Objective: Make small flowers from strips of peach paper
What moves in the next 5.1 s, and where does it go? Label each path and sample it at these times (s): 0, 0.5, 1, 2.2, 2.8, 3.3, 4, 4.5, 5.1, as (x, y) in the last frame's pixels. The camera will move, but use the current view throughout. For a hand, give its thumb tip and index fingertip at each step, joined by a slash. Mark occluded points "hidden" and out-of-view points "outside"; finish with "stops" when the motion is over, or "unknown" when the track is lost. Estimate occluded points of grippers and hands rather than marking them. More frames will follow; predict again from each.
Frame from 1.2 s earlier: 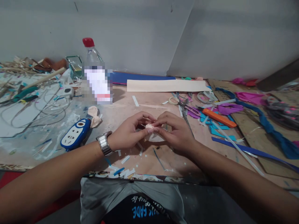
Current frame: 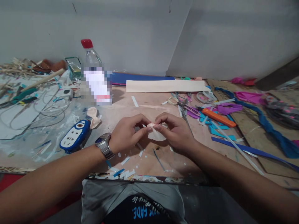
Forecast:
peach paper flower: (154, 131) (153, 130) (152, 128) (148, 124) (148, 126) (148, 126) (150, 131) (153, 126) (156, 123)
left hand: (152, 128)/(151, 126) (156, 130)/(152, 127) (151, 126)/(150, 123) (149, 125)/(149, 117) (148, 127)/(149, 118) (150, 130)/(153, 116) (154, 133)/(154, 109) (154, 131)/(156, 122) (151, 122)/(145, 126)
right hand: (153, 125)/(155, 125) (151, 127)/(154, 128) (155, 126)/(156, 128) (152, 128)/(152, 126) (151, 128)/(153, 128) (150, 127)/(153, 125) (151, 134)/(143, 126) (152, 130)/(154, 121) (155, 130)/(162, 118)

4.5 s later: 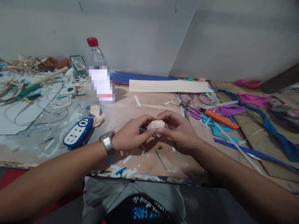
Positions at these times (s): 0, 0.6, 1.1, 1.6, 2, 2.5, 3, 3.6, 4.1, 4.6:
left hand: (157, 131)/(159, 122) (155, 121)/(148, 126) (155, 122)/(149, 127) (159, 132)/(153, 137) (159, 135)/(152, 140) (155, 130)/(154, 135) (155, 131)/(153, 137) (155, 132)/(153, 139) (154, 132)/(152, 137) (157, 131)/(151, 138)
right hand: (156, 130)/(157, 121) (159, 130)/(166, 119) (162, 127)/(166, 117) (154, 133)/(161, 124) (152, 134)/(158, 127) (152, 130)/(154, 127) (151, 130)/(154, 130) (151, 132)/(152, 132) (152, 132)/(154, 130) (154, 127)/(155, 116)

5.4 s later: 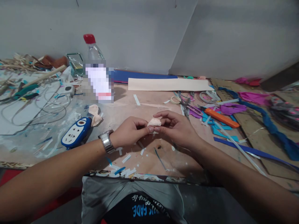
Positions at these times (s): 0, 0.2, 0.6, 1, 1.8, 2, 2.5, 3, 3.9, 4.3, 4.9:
peach paper flower: (155, 123) (153, 121) (151, 119) (152, 120) (152, 121) (153, 122) (153, 123) (155, 124) (156, 129) (155, 134) (155, 133)
left hand: (156, 130)/(149, 137) (155, 124)/(149, 133) (155, 121)/(151, 127) (154, 125)/(151, 128) (156, 128)/(152, 134) (157, 132)/(155, 133) (157, 132)/(156, 133) (157, 134)/(151, 136) (152, 133)/(149, 135) (154, 130)/(149, 130) (155, 129)/(150, 132)
right hand: (151, 128)/(152, 117) (158, 119)/(157, 115) (158, 126)/(152, 125) (155, 128)/(152, 127) (157, 127)/(154, 126) (157, 126)/(155, 125) (156, 128)/(156, 117) (155, 130)/(155, 114) (152, 131)/(154, 129) (151, 127)/(153, 130) (155, 125)/(156, 125)

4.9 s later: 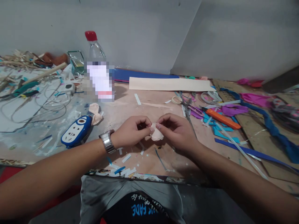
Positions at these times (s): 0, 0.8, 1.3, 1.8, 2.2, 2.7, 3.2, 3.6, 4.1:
peach paper flower: (156, 133) (154, 132) (154, 131) (154, 132) (154, 133) (154, 133) (153, 132) (152, 131) (151, 129)
left hand: (156, 129)/(151, 132) (154, 127)/(152, 128) (156, 125)/(154, 129) (156, 127)/(155, 131) (155, 126)/(154, 130) (156, 127)/(155, 133) (155, 126)/(153, 131) (155, 125)/(154, 129) (157, 130)/(154, 120)
right hand: (156, 125)/(157, 125) (155, 128)/(156, 129) (156, 127)/(156, 123) (153, 129)/(158, 125) (155, 127)/(157, 123) (154, 128)/(156, 123) (155, 127)/(155, 124) (153, 128)/(155, 134) (153, 129)/(158, 133)

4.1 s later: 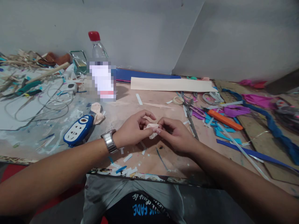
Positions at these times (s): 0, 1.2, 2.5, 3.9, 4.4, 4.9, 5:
peach paper flower: (153, 129) (156, 123) (154, 125) (153, 127) stops
left hand: (159, 130)/(155, 121) (158, 129)/(156, 119) (160, 127)/(156, 122) (154, 123)/(152, 120) (159, 126)/(153, 125) stops
right hand: (154, 129)/(160, 133) (160, 119)/(161, 121) (157, 123)/(158, 122) (159, 130)/(152, 126) (158, 128)/(156, 129) (157, 127)/(157, 125) (159, 127)/(157, 126)

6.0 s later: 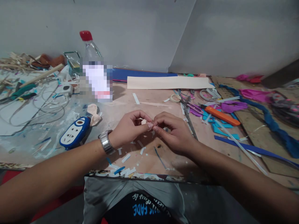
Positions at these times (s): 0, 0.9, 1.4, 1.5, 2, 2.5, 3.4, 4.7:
peach paper flower: (147, 124) (147, 126) (146, 123) (146, 123) (148, 124) (147, 124) (149, 124) (160, 118)
left hand: (156, 125)/(150, 123) (155, 132)/(150, 126) (155, 129)/(148, 122) (154, 128)/(149, 122) (155, 129)/(151, 122) (156, 127)/(151, 122) (156, 131)/(152, 120) (157, 128)/(153, 127)
right hand: (153, 127)/(153, 129) (152, 127)/(153, 127) (152, 128)/(150, 127) (153, 128)/(150, 127) (154, 125)/(153, 125) (154, 125)/(153, 124) (153, 126)/(153, 124) (158, 123)/(159, 122)

